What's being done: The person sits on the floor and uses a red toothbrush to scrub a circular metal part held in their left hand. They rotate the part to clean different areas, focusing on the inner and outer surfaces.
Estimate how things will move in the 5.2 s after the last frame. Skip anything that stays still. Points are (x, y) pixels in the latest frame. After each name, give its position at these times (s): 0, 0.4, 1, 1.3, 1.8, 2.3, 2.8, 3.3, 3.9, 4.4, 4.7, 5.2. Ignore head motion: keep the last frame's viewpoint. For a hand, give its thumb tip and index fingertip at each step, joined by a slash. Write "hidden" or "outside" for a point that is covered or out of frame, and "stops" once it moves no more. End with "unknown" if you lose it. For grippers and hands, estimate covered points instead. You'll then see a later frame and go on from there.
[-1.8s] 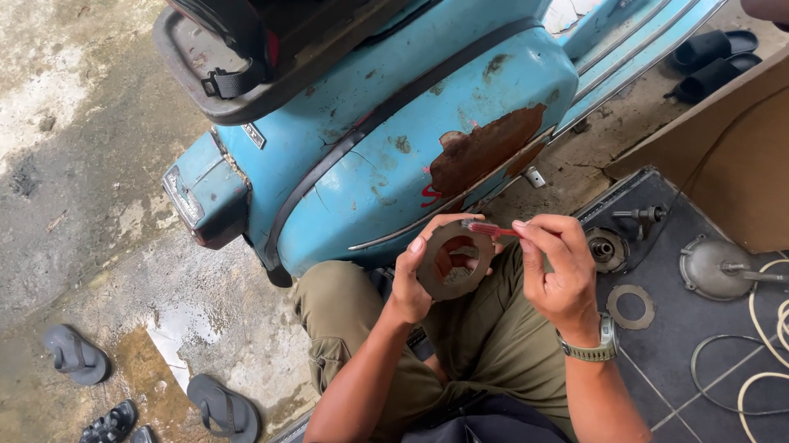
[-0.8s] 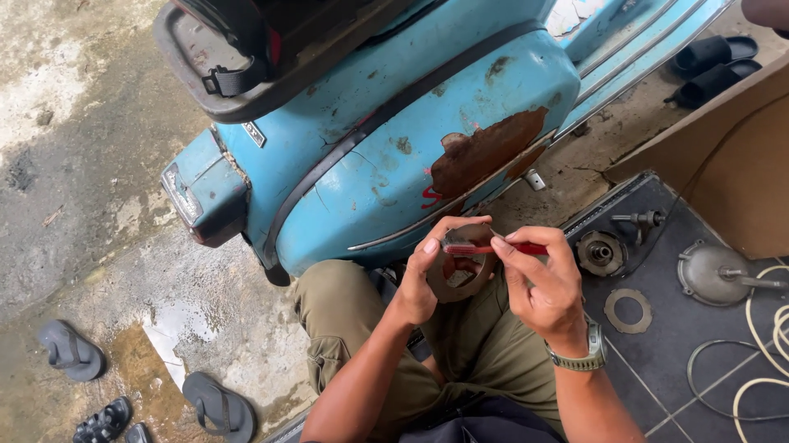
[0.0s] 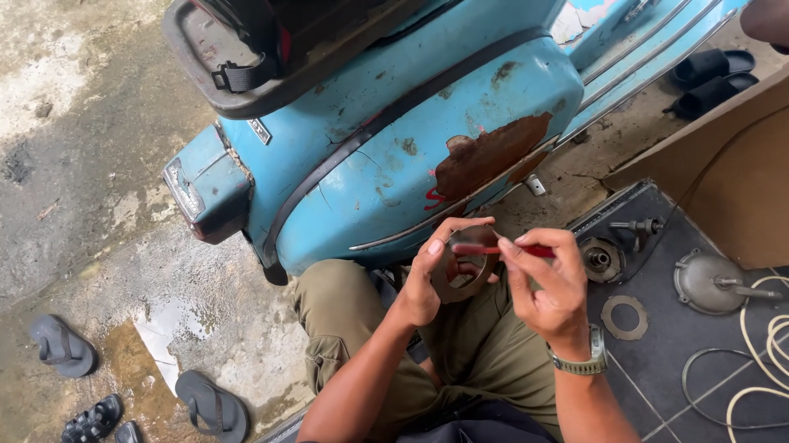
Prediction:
red toothbrush: (501, 250) (502, 247) (503, 249) (497, 254) (499, 256) (510, 246) (498, 253) (507, 247) (501, 255) (510, 248) (498, 257) (516, 241)
left hand: (436, 245)/(486, 220) (436, 245)/(487, 216) (435, 245)/(487, 218) (435, 246)/(487, 217) (439, 245)/(488, 216) (442, 249)/(493, 222) (437, 249)/(491, 225) (439, 245)/(493, 227) (438, 248)/(489, 222) (443, 251)/(496, 229) (442, 249)/(494, 223) (445, 252)/(495, 233)
right hand: (508, 254)/(497, 240) (508, 250)/(494, 238) (513, 252)/(497, 239) (501, 256)/(492, 243) (501, 258)/(493, 247) (514, 249)/(504, 237) (502, 255)/(492, 243) (514, 253)/(498, 239) (504, 258)/(495, 247) (514, 251)/(501, 239) (502, 259)/(490, 248) (520, 243)/(511, 231)

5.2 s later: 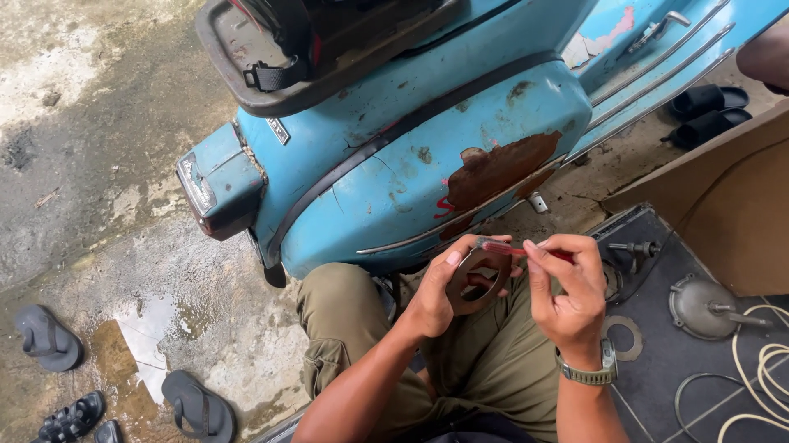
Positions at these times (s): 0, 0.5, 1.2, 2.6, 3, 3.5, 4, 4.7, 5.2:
red toothbrush: (525, 252) (510, 266) (505, 267) (523, 253) (521, 253) (503, 265) (516, 258) (507, 262) (516, 258)
right hand: (529, 255)/(521, 242) (514, 269)/(507, 256) (508, 270)/(500, 258) (525, 258)/(517, 244) (523, 256)/(516, 243) (506, 268)/(498, 256) (521, 259)/(510, 246) (509, 265)/(500, 251) (520, 260)/(509, 247)

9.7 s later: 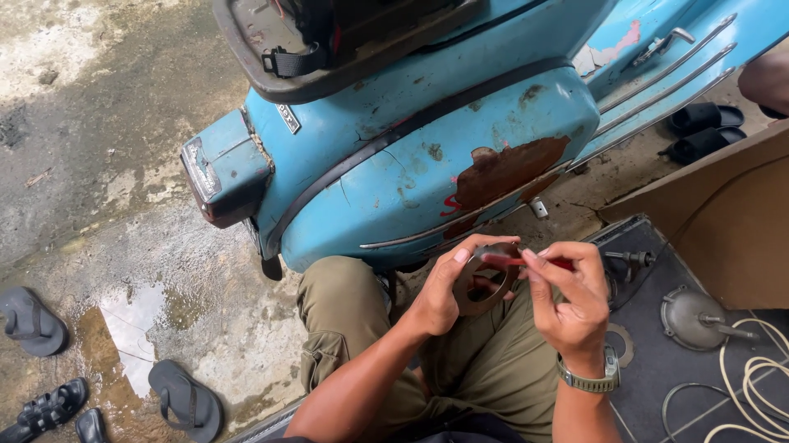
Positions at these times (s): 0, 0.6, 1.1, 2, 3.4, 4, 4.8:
flat metal ring plate: (485, 279) (485, 280) (485, 279) (484, 279) (484, 279) (483, 277) (463, 293)
left hand: (467, 251)/(516, 235) (468, 252)/(515, 236) (468, 255)/(516, 239) (466, 253)/(515, 236) (466, 252)/(516, 237) (462, 251)/(513, 238) (443, 269)/(498, 254)

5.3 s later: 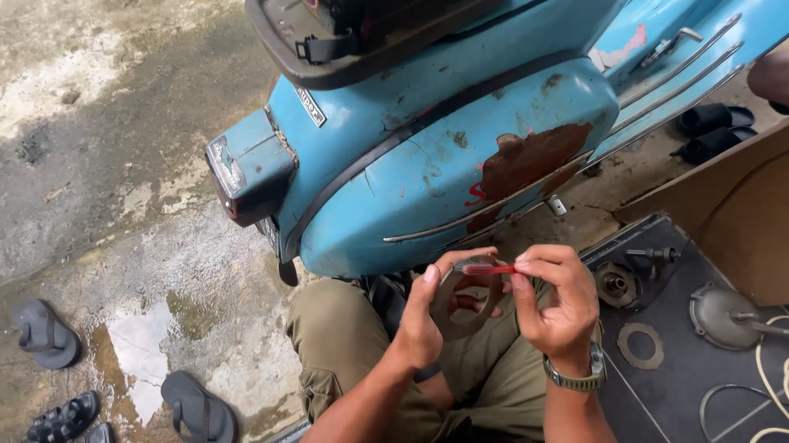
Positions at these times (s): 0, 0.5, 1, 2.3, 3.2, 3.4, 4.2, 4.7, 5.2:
flat metal ring plate: (466, 299) (478, 287) (474, 265) (449, 273) (439, 270) (442, 273) (456, 275) stops
red toothbrush: (507, 269) (518, 256) (517, 240) (483, 258) (479, 255) (477, 255) (495, 251) (493, 260) (485, 267)
left hand: (433, 267)/(491, 250) (448, 270)/(508, 236) (436, 249)/(500, 212) (408, 259)/(460, 230) (394, 262)/(449, 225) (397, 261)/(456, 230) (416, 258)/(464, 229) stops
right hand: (513, 275)/(522, 266) (528, 261)/(533, 257) (534, 248)/(536, 242) (502, 269)/(500, 257) (498, 259)/(492, 253) (497, 259)/(492, 252) (515, 259)/(513, 252) (510, 264)/(509, 260) (500, 268)/(499, 264)

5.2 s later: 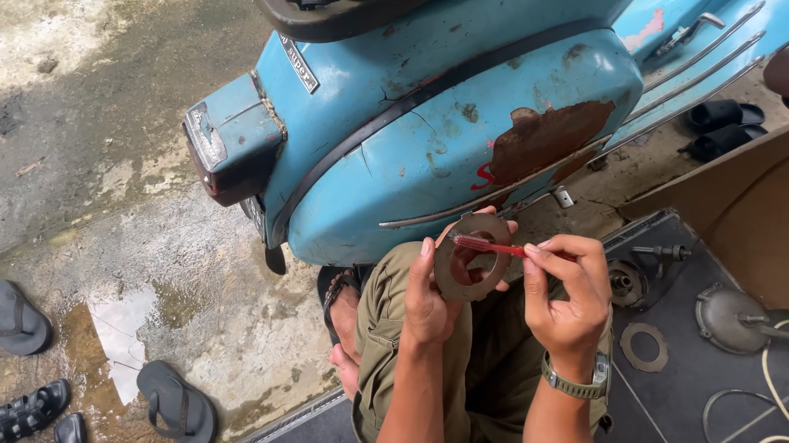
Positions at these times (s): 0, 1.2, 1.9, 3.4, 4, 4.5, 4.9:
red toothbrush: (508, 250) (508, 254) (521, 247) (509, 254) (522, 245) stops
right hand: (525, 251)/(524, 247) (525, 256)/(522, 252) (538, 252)/(538, 245) (522, 258)/(523, 250) (539, 250)/(540, 245) stops

